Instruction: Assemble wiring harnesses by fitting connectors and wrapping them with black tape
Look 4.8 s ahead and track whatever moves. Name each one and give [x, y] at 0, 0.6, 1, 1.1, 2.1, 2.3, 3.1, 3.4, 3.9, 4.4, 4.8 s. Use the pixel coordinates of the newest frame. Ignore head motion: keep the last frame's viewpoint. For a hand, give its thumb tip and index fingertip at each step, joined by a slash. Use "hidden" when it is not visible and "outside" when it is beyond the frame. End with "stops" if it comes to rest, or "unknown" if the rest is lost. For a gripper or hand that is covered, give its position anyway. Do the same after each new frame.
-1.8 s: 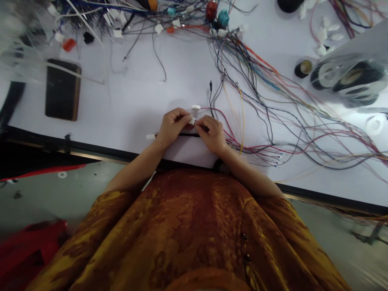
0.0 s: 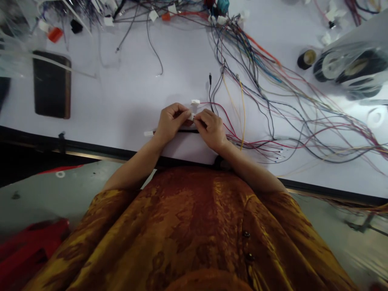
multicolored wiring harness with white connectors: [236, 142] [237, 143] [236, 143] [237, 143] [238, 141] [238, 141] [238, 142] [238, 142] [238, 142] [238, 133] [240, 134]
left hand: [191, 112]/[187, 114] [192, 111]/[188, 116] [191, 112]/[188, 115] [191, 112]/[187, 115] [194, 112]/[194, 115] [194, 112]/[194, 115] [194, 110]/[191, 119] [195, 111]/[192, 120] [197, 112]/[193, 120] [192, 112]/[191, 109] [196, 107]/[195, 105]
right hand: [195, 120]/[196, 125] [197, 120]/[197, 125] [196, 120]/[195, 126] [196, 121]/[196, 126] [199, 119]/[199, 123] [197, 119]/[198, 123] [198, 119]/[196, 124] [197, 119]/[195, 124] [197, 119]/[195, 125] [198, 117]/[197, 110] [201, 116]/[203, 118]

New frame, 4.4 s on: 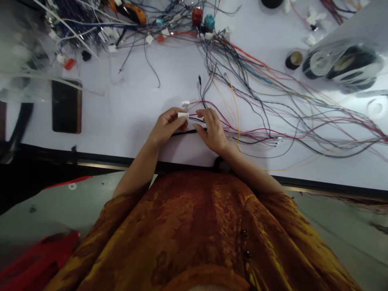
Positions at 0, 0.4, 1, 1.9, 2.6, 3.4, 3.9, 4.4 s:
black tape roll: [221, 164] [221, 164] [227, 161] [201, 126] [203, 133] [219, 113] hidden hidden
multicolored wiring harness with white connectors: [233, 135] [236, 136] [234, 133] [243, 136] [236, 135] [237, 139] [233, 138] [250, 143]
left hand: [188, 119]/[187, 116] [191, 114]/[190, 112] [190, 108]/[190, 108] [193, 104]/[192, 105] [196, 107]/[193, 104] [197, 117]/[196, 113] [218, 113]/[213, 117] [208, 109]/[203, 113]
right hand: [194, 123]/[193, 117] [197, 121]/[199, 123] [228, 157]/[229, 154] [202, 125]/[200, 117] [206, 142]/[209, 120] [223, 108]/[222, 103] [209, 143]/[207, 130] unknown

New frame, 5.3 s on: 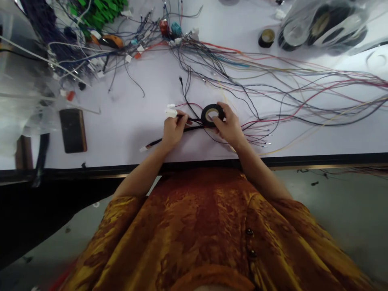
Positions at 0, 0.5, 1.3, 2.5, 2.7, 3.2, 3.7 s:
black tape roll: [213, 116] [220, 120] [200, 114] [209, 138] [210, 136] [196, 117] [213, 126]
multicolored wiring harness with white connectors: [241, 128] [247, 129] [242, 130] [231, 133] [230, 130] [242, 129] [244, 128]
left hand: [188, 117]/[189, 118] [202, 114]/[199, 117] [205, 136]/[211, 133] [208, 119]/[205, 121] [212, 119]/[212, 120] [204, 135]/[209, 132] [202, 128]/[203, 127]
right hand: [212, 116]/[215, 104] [218, 118]/[221, 107] [211, 114]/[211, 110] [208, 143]/[210, 127] [200, 141]/[203, 125] [208, 122]/[197, 119] [208, 134]/[207, 118]

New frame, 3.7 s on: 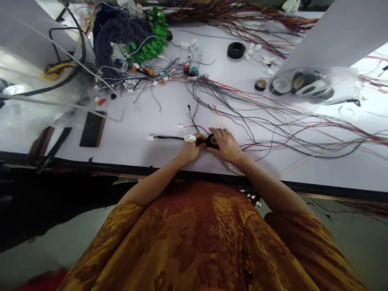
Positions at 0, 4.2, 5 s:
black tape roll: [213, 141] [180, 107] [180, 107]
multicolored wiring harness with white connectors: [240, 147] [220, 152] [221, 149]
left hand: [204, 142]/[205, 142] [213, 154]/[212, 146] [214, 151]/[212, 149]
right hand: [208, 148]/[209, 135] [219, 157]/[220, 145] [227, 149]/[224, 140]

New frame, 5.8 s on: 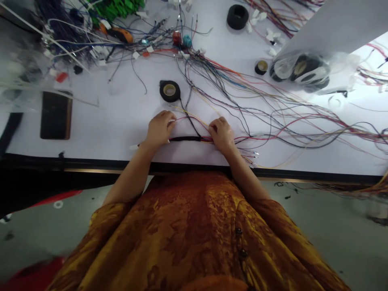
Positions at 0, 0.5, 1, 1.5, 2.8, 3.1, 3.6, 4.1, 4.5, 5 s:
multicolored wiring harness with white connectors: [209, 139] [206, 139] [209, 137] [211, 138] [204, 135] [201, 134] [198, 133] [199, 134] [197, 134] [201, 131]
left hand: [176, 122]/[175, 122] [171, 111]/[170, 113] [192, 136]/[192, 137] [193, 134]/[198, 128] [164, 109]/[159, 106] [159, 109]/[157, 107] [160, 110]/[157, 110] [165, 116]/[163, 113] [159, 117]/[157, 114] [167, 108]/[166, 109]
right hand: [211, 127]/[210, 127] [205, 129]/[204, 127] [225, 109]/[223, 118] [220, 111]/[214, 111] [178, 95]/[179, 98] [176, 112]/[181, 114] [176, 112]/[180, 117] [171, 116]/[175, 122] [171, 117]/[173, 123] [174, 87]/[178, 92]

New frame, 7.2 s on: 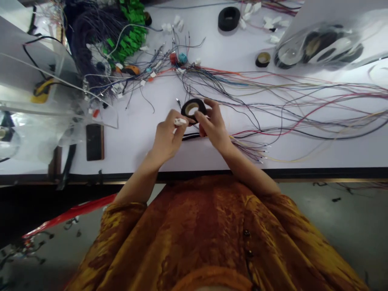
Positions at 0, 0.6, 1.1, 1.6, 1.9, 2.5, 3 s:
black tape roll: [203, 119] [207, 126] [218, 121] [216, 120] [222, 121] [217, 117] [202, 126]
multicolored wiring harness with white connectors: [229, 136] [235, 138] [229, 136] [221, 134] [222, 136] [220, 134] [238, 132]
left hand: [186, 119]/[183, 120] [193, 106]/[193, 114] [195, 108]/[194, 115] [195, 115]/[193, 120] [204, 114]/[203, 114] [200, 121]/[201, 123] [212, 138]/[213, 141]

